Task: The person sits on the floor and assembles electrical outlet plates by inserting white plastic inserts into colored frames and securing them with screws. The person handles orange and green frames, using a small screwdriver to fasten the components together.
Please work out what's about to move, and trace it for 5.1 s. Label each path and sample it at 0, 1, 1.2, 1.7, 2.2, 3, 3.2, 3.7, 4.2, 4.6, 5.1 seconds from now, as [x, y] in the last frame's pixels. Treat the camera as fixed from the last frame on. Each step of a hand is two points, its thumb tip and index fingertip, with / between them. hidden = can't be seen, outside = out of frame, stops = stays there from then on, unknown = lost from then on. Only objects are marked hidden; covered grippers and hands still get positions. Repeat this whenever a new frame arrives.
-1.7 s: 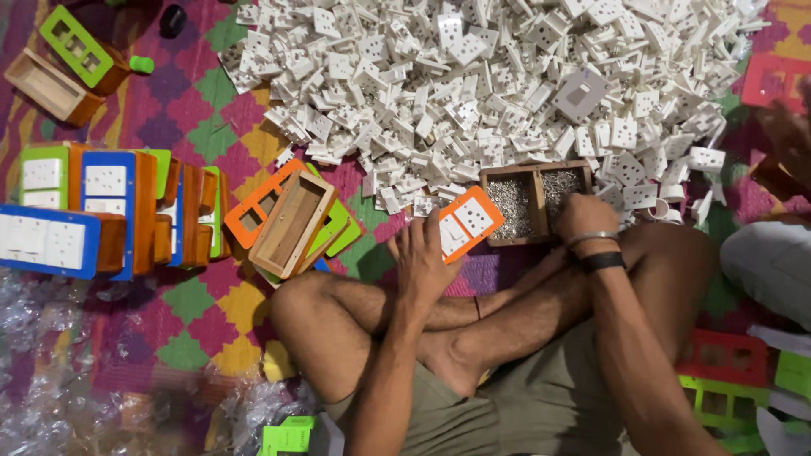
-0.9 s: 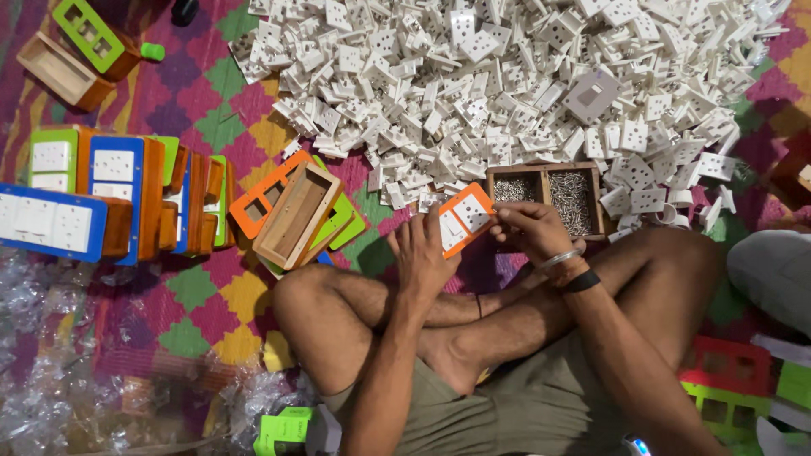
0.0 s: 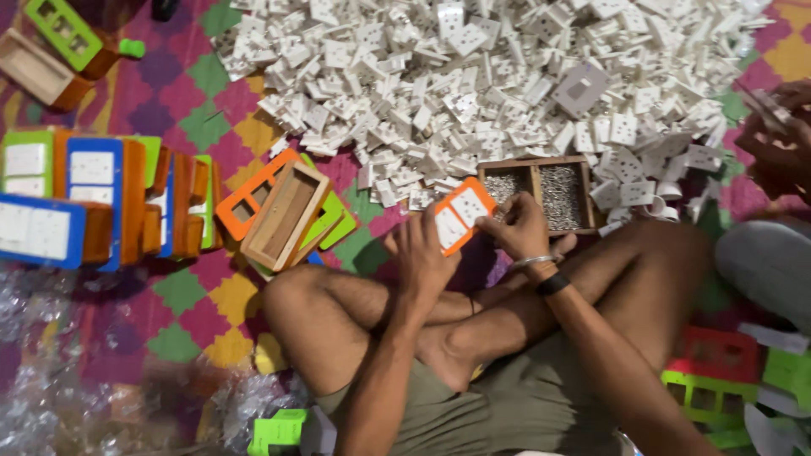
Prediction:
orange plate with white sockets and switches: [455, 219] [457, 222] [456, 222] [457, 224] [465, 230] [474, 231] [474, 226] [441, 224] [435, 228] [446, 235] [448, 236]
left hand: [454, 247]/[431, 202] [454, 246]/[431, 202] [453, 248]/[430, 203] [453, 247]/[432, 203] [459, 251]/[447, 206] [463, 252]/[453, 208] [472, 253]/[456, 206] [450, 233]/[438, 200] [420, 219]/[437, 203] [426, 226]/[451, 216] [429, 228]/[452, 218]
right hand: [481, 218]/[499, 217] [584, 176]/[569, 189] [578, 172]/[569, 185] [529, 192]/[529, 187] [495, 214]/[489, 210] [490, 209]/[502, 196] [498, 203]/[499, 202] [496, 210]/[499, 205] [496, 213]/[497, 209] [480, 207]/[475, 208] [476, 208]/[472, 212]

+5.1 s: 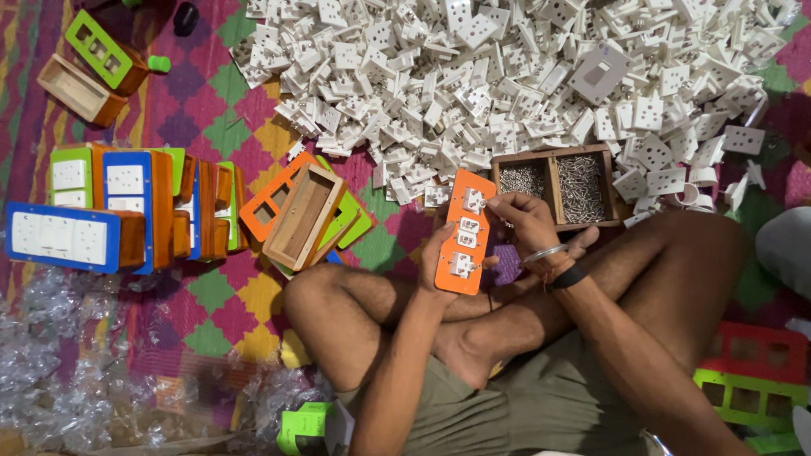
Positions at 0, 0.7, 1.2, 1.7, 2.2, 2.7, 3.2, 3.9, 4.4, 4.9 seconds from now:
orange plate with white sockets and switches: [466, 232] [463, 232] [461, 231] [462, 231] [455, 225] [466, 230] [472, 231] [478, 243] stops
left hand: [447, 224]/[470, 213] [438, 221]/[468, 208] [436, 218]/[462, 207] [436, 218]/[466, 206] [428, 213]/[459, 196] [447, 217]/[473, 208] [461, 222]/[474, 206] [478, 232]/[481, 208] stops
right hand: [495, 202]/[491, 206] [488, 203]/[491, 201] [484, 205]/[488, 201] [479, 213]/[493, 194] [497, 209]/[498, 207] [521, 209]/[521, 206] [516, 205]/[515, 202] [500, 210]/[498, 207] [494, 212]/[500, 207] [499, 200]/[506, 199]

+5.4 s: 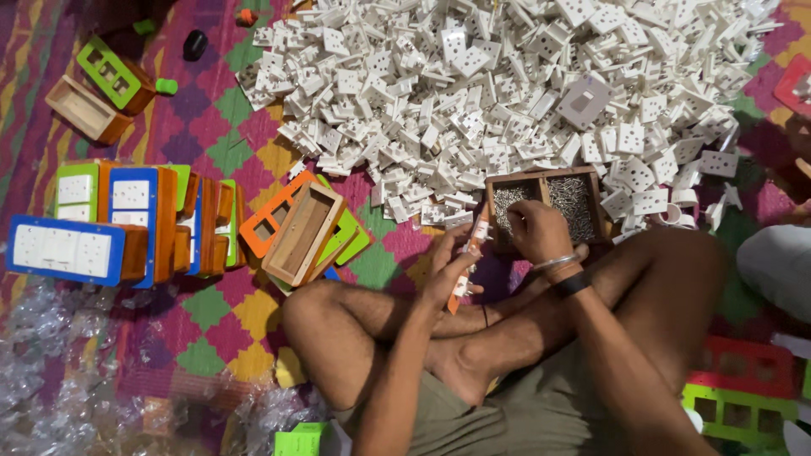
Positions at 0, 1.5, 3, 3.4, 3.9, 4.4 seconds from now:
orange plate with white sockets and switches: [469, 258] [473, 259] [475, 265] [478, 270] [305, 221] [301, 216]
open wooden box: [303, 233] [303, 233] [303, 233] [311, 234] [321, 236] [327, 231]
left hand: [475, 254]/[471, 228] [476, 251]/[474, 227] [477, 256]/[479, 232] [485, 257]/[483, 228] [335, 243]/[313, 201] [329, 228]/[306, 189]
right hand: [512, 217]/[514, 212] [508, 224]/[515, 216] [494, 225]/[503, 220] [502, 218]/[512, 210] [501, 204]/[502, 203] [500, 212]/[505, 210]

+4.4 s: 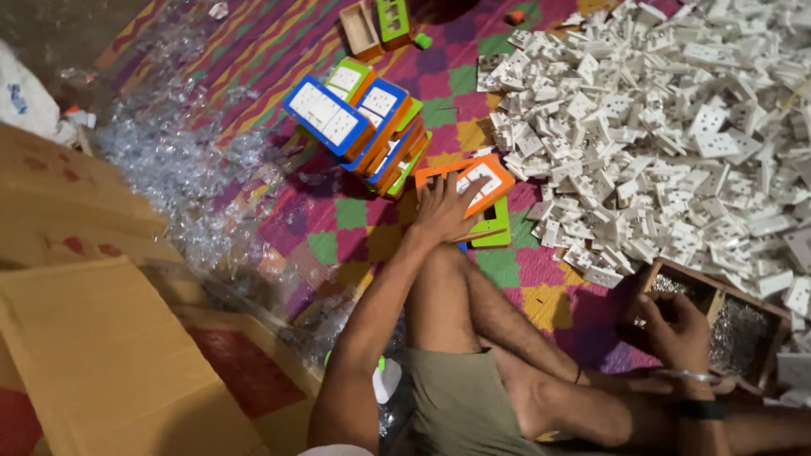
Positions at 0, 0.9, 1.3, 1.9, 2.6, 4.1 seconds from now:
orange plate with white sockets and switches: [470, 191] [357, 80] stops
open wooden box: [479, 215] [371, 105] [368, 95] stops
green three-slot frame: [487, 222] [487, 222] [487, 222] [461, 215] [458, 219] [580, 303]
left hand: [478, 215]/[484, 173] [369, 76]/[388, 61] [450, 197]/[450, 157] [464, 247]/[463, 198] [427, 238]/[423, 206] [542, 272]/[564, 275]
right hand: [644, 299]/[648, 300] [616, 311]/[622, 305] [607, 312]/[616, 304] [600, 313]/[608, 305] [585, 314]/[593, 299] [673, 278]/[664, 277]

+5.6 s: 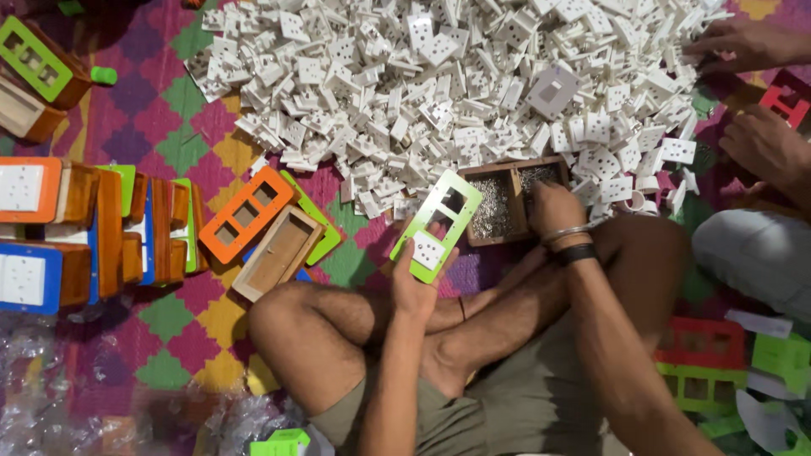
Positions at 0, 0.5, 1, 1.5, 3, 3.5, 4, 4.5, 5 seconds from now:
green three-slot frame: [437, 225] [442, 226] [449, 227] [450, 228] [469, 237] [474, 239] [474, 241] [461, 230] [496, 225]
white socket insert: [428, 250] [431, 251] [438, 252] [436, 255] [447, 262] [453, 265] [447, 260] [441, 254] [468, 250]
left hand: [406, 242]/[413, 219] [409, 242]/[420, 219] [415, 244]/[424, 220] [421, 249]/[429, 224] [430, 248]/[446, 227] [443, 248]/[455, 228] [446, 250]/[459, 229] [422, 245]/[441, 223] [464, 283]/[478, 249]
right hand: [537, 198]/[539, 191] [528, 201]/[525, 193] [461, 270]/[452, 265] [451, 266]/[453, 263] [459, 258]/[456, 251] [464, 255]/[457, 252] [461, 257]/[457, 253] [475, 246]/[483, 261] [512, 212]/[506, 218]

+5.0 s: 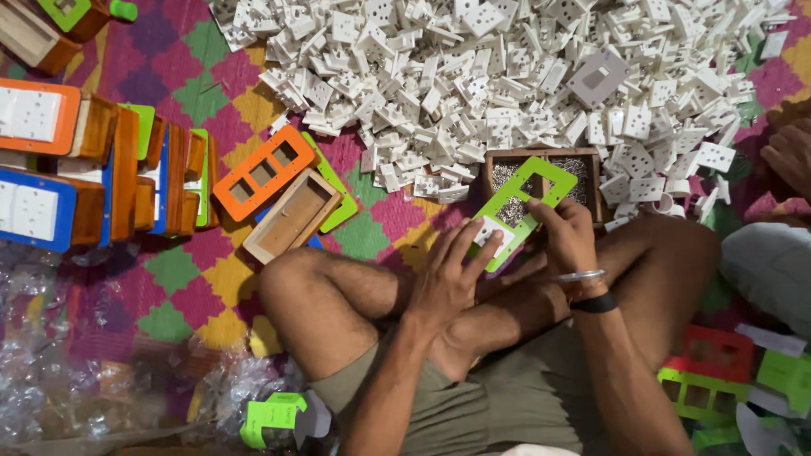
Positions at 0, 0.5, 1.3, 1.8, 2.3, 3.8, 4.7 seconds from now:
green three-slot frame: [518, 213] [460, 196] [452, 192] [460, 189] [452, 191] stops
white socket insert: [488, 234] [440, 226] stops
left hand: [479, 267]/[498, 235] [433, 242]/[431, 222] [433, 236]/[428, 221] stops
right hand: [535, 201]/[528, 206] [516, 184]/[524, 191] [502, 203]/[506, 200] [467, 225]/[465, 228] [457, 225]/[458, 222] stops

